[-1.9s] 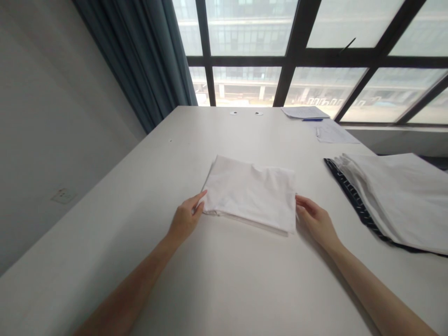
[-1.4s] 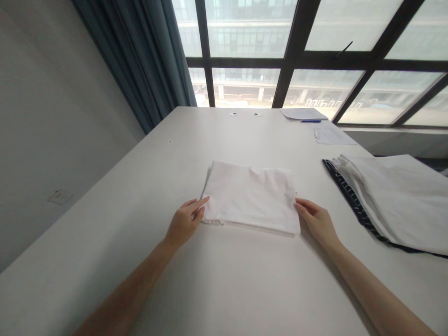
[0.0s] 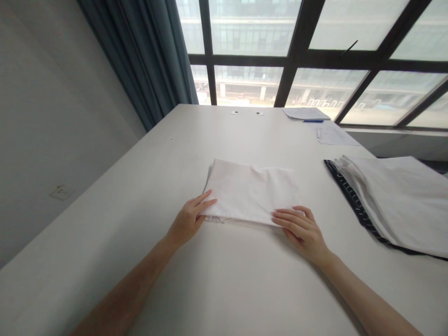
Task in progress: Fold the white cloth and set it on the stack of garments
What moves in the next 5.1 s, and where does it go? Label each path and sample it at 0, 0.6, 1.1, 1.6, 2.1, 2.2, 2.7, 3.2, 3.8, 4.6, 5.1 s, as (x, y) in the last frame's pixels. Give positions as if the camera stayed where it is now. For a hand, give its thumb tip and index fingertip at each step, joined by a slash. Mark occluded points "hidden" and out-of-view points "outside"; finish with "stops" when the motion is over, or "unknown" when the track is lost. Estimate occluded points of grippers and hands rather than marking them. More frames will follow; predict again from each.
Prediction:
left hand: (201, 212)/(216, 201) (200, 215)/(215, 206) (209, 222)/(215, 228) (205, 222)/(209, 228) (212, 214)/(218, 217) (213, 215)/(218, 217) (213, 216)/(220, 218) (210, 216)/(220, 218) (210, 218)/(221, 214) (210, 220)/(226, 210) (212, 219)/(225, 211)
right hand: (284, 227)/(271, 222) (279, 232)/(270, 234) (280, 230)/(275, 233) (286, 225)/(285, 232) (291, 223)/(289, 229) (291, 223)/(288, 228) (288, 221)/(278, 215) (285, 222)/(274, 215) (286, 218)/(277, 207) (299, 214)/(286, 197) (301, 213)/(288, 202)

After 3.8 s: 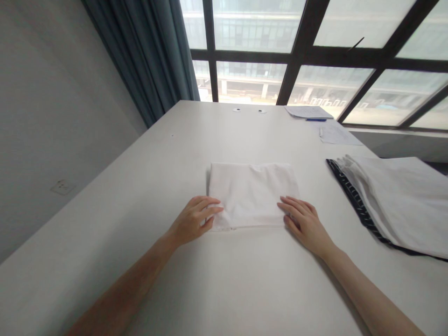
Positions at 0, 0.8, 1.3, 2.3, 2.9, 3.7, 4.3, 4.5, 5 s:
left hand: (211, 215)/(222, 211) (210, 218)/(227, 207) (213, 216)/(226, 208) (225, 227)/(235, 219) (229, 225)/(235, 222) (229, 226)/(237, 220) (228, 225)/(238, 220) (225, 220)/(235, 216) (226, 228)/(241, 218)
right hand: (287, 217)/(278, 206) (300, 213)/(287, 196) (302, 211)/(289, 201) (278, 226)/(275, 226) (276, 226)/(272, 224) (279, 226)/(276, 227) (282, 225)/(277, 226) (286, 216)/(280, 209) (291, 215)/(277, 200)

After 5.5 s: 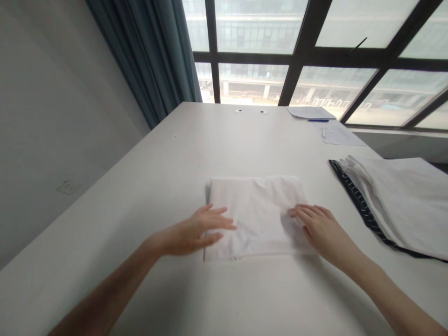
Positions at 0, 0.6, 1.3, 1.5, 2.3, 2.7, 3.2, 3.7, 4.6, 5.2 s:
folded white cloth: (258, 215) (258, 216) (257, 215) (257, 215) (257, 215) (257, 215) (262, 226) (263, 230) (261, 235) (258, 242)
left hand: (220, 235)/(236, 230) (215, 182)/(224, 179) (225, 180)/(233, 173) (234, 187)/(239, 176) (225, 181)/(228, 176) (231, 181)/(231, 179) (239, 178)/(237, 170) (246, 190)/(247, 185) (243, 193)/(237, 196) (239, 199)/(231, 200)
right hand: (307, 226)/(289, 219) (233, 234)/(215, 224) (243, 224)/(234, 234) (256, 203)/(245, 205) (275, 179)/(277, 175) (269, 181)/(269, 176) (254, 193)/(261, 189) (251, 191)/(257, 194) (251, 195)/(248, 197) (245, 200)/(251, 200)

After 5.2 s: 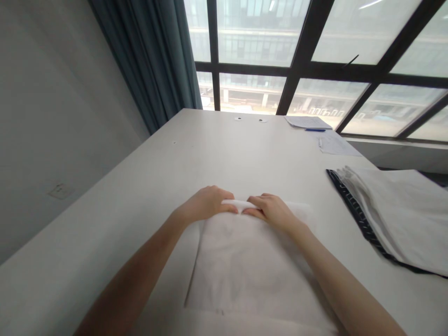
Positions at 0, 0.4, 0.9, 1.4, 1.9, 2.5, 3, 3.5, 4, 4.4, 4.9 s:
folded white cloth: (256, 256) (254, 255) (254, 257) (251, 259) (251, 260) (253, 248) (256, 236) stops
left hand: (238, 210)/(229, 210) (233, 208)/(226, 210) (235, 210)/(225, 209) (237, 211)/(222, 208) (232, 211)/(219, 209) (217, 198)/(204, 204) (209, 195)/(217, 189) (210, 195)/(218, 191) (211, 194)/(213, 194) (221, 190)/(225, 180) (228, 194)/(231, 183)
right hand: (243, 211)/(250, 210) (249, 207)/(257, 209) (245, 205)/(253, 212) (260, 204)/(272, 210) (279, 207)/(283, 211) (286, 202)/(285, 205) (274, 191)/(270, 185) (228, 235)/(215, 224) unknown

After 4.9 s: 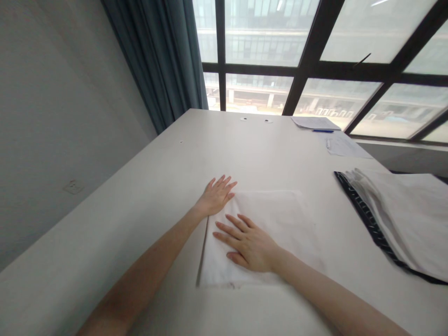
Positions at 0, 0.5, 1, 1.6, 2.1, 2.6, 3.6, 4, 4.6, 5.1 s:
folded white cloth: (259, 235) (259, 235) (259, 235) (259, 235) (259, 235) (259, 235) (259, 235) (259, 235) (259, 235) (258, 225)
left hand: (233, 193)/(236, 183) (241, 191)/(241, 178) (247, 182)/(245, 170) (237, 177)/(235, 169) (245, 181)/(247, 173) (250, 183)/(250, 170) (230, 181)/(230, 168) (231, 181)/(230, 170) (230, 180)/(229, 169) (230, 174)/(230, 164)
right hand: (226, 258)/(214, 235) (224, 272)/(207, 256) (219, 302)/(199, 279) (228, 259)/(217, 262) (258, 194)/(259, 184) (258, 195)/(260, 184) (250, 178)/(249, 172) (261, 180)/(258, 175) (279, 182)/(276, 176) (278, 175)/(274, 172)

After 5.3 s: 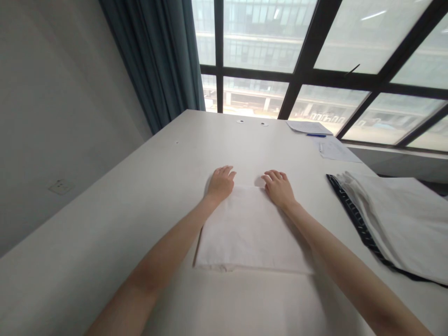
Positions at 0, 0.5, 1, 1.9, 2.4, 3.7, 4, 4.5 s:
folded white cloth: (253, 226) (254, 227) (252, 216) (247, 207) stops
left hand: (231, 180)/(236, 174) (242, 257)/(251, 237) (235, 250)/(240, 226) (231, 240)/(241, 231) (226, 246)/(246, 247) (229, 249)/(250, 252) (234, 254)/(250, 250) (225, 235)/(235, 225)
right hand: (268, 184)/(261, 179) (268, 244)/(258, 226) (268, 259)/(258, 241) (294, 222)/(292, 212) (294, 226)/(288, 214) (269, 253)/(254, 242) (270, 253)/(259, 246) (278, 244)/(271, 246)

